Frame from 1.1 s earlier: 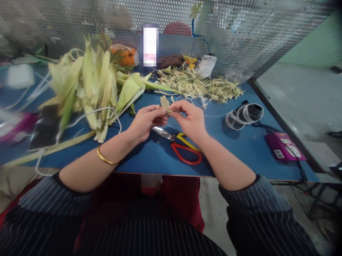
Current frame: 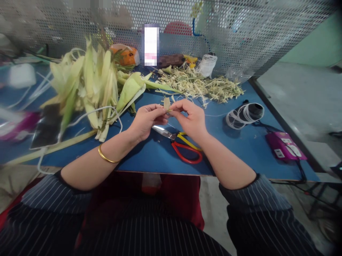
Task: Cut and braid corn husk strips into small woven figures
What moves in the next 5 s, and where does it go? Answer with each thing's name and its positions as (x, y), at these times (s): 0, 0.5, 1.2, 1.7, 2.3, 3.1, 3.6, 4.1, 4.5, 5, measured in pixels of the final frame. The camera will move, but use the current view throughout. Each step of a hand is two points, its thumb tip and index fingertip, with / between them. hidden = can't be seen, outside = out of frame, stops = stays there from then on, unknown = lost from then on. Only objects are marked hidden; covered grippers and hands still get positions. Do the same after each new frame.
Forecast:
small rolled corn husk strip: (167, 105) (168, 107) (167, 108) (168, 109) stops

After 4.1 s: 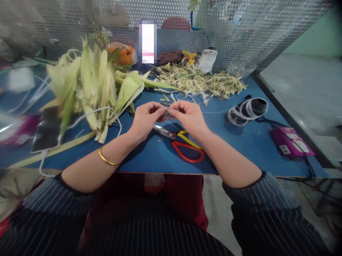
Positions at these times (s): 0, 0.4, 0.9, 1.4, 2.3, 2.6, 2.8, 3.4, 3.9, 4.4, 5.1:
scissors with red and yellow handles: (179, 140) (179, 140) (179, 140) (179, 140) (179, 140) (179, 140) (180, 144) (217, 154) (222, 136) (213, 134) (218, 136)
small rolled corn husk strip: (167, 110) (169, 109) (167, 109) (168, 111) (178, 124) (178, 124) (174, 120) (171, 119) (172, 120) (169, 119) (168, 112)
thin white thread: (215, 112) (215, 112) (215, 112) (185, 111) (200, 119) (198, 118) (195, 115) (192, 114) (189, 115) (181, 122) hidden
left hand: (170, 108)/(165, 112) (170, 106)/(166, 110) (169, 108)/(165, 112) (169, 108)/(165, 113) (181, 120)/(176, 126) (181, 122)/(178, 128) (176, 118)/(173, 123) (173, 117)/(168, 121) (172, 119)/(169, 122) (172, 118)/(167, 121) (169, 112)/(165, 114)
right hand: (168, 111)/(170, 113) (170, 109)/(172, 110) (170, 109)/(171, 112) (199, 114)/(198, 111) (172, 137)/(173, 137) (169, 145)/(166, 143) (186, 145)/(185, 136) (215, 162)/(210, 146) (218, 132)/(215, 136) (213, 140)/(218, 130) (172, 112)/(172, 113)

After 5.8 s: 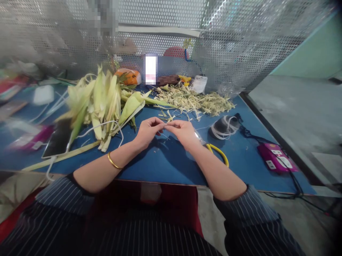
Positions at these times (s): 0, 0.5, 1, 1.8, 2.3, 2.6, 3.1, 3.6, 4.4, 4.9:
small rolled corn husk strip: (165, 125) (174, 116) (179, 113) (169, 112) (164, 117) (166, 115) (163, 119) (159, 127) (160, 127) (156, 125)
cross-shaped corn husk figure: (170, 117) (170, 117) (172, 117) (158, 125) (158, 125) (159, 124) (159, 125) (159, 127) (160, 127) (157, 123)
left hand: (166, 125)/(164, 127) (164, 114)/(164, 120) (175, 120)/(172, 123) (157, 121)/(159, 122) (150, 112)/(159, 121) (158, 126)/(161, 123) (157, 124)/(162, 124) (158, 128)/(162, 127) (160, 127)/(162, 128) (156, 123)/(157, 125)
right hand: (164, 126)/(165, 127) (176, 116)/(178, 120) (181, 114)/(181, 117) (170, 112)/(172, 114) (166, 117)/(169, 119) (168, 115)/(170, 117) (166, 118)/(167, 120) (160, 128)/(162, 130) (161, 127)/(164, 127) (165, 127)/(160, 126)

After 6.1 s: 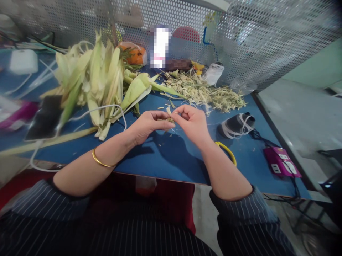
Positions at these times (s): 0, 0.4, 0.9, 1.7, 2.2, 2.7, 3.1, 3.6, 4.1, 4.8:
cross-shaped corn husk figure: (170, 117) (171, 117) (170, 117) (172, 126) (170, 120) (167, 119) (166, 119) (165, 120) (165, 117) (166, 116)
left hand: (176, 126)/(174, 121) (174, 119)/(173, 118) (172, 116)/(169, 116) (175, 126)/(173, 126) (173, 119)/(171, 117) (173, 119)/(172, 117) (172, 119)/(170, 117) (171, 119)/(170, 119) (170, 114)/(168, 116) (169, 113)/(167, 115)
right hand: (172, 115)/(174, 118) (170, 114)/(174, 118) (181, 115)/(180, 115) (170, 121)/(170, 116) (172, 113)/(177, 116) (171, 112)/(175, 117) (171, 114)/(175, 118) (169, 114)/(172, 118) (174, 112)/(177, 114) (174, 118)/(171, 121)

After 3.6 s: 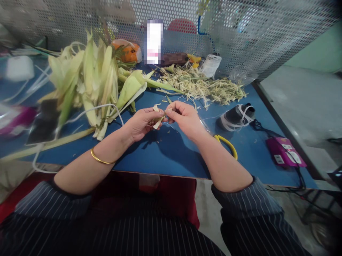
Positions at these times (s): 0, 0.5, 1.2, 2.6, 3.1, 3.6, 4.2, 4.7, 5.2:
cross-shaped corn husk figure: (161, 116) (160, 113) (161, 113) (162, 116) (159, 115) (162, 116) (161, 117) (160, 118) (155, 112)
left hand: (167, 114)/(165, 115) (165, 110)/(164, 113) (164, 109)/(163, 111) (168, 117)/(164, 116) (164, 113)/(161, 114) (168, 115)/(165, 114) (169, 119)/(164, 118) (168, 118)/(165, 117) (161, 109)/(157, 110)
right hand: (164, 110)/(168, 114) (169, 107)/(173, 109) (169, 114)/(166, 117) (166, 114)/(170, 119) (166, 114)/(163, 115) (167, 112)/(171, 118) (164, 113)/(170, 118) (168, 113)/(169, 118) (191, 113)/(196, 113)

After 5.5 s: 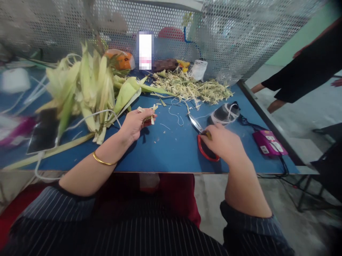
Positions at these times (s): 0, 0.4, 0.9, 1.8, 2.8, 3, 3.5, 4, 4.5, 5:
cross-shaped corn husk figure: (151, 114) (151, 114) (152, 114) (157, 120) (156, 116) (156, 118) (163, 125) (158, 114) (156, 113) (163, 118)
left hand: (155, 112)/(153, 113) (156, 112)/(153, 112) (158, 112)/(155, 113) (163, 117)/(160, 118) (159, 114)/(157, 114) (161, 118)/(159, 118) (168, 127)/(164, 126) (161, 113)/(155, 113) (158, 114)/(155, 115) (166, 120)/(161, 118)
right hand: (203, 137)/(208, 136) (173, 116)/(174, 115) (175, 111)/(174, 113) (163, 113)/(163, 114) (166, 116)/(167, 120) (165, 116)/(162, 120) (162, 119)/(168, 121) stops

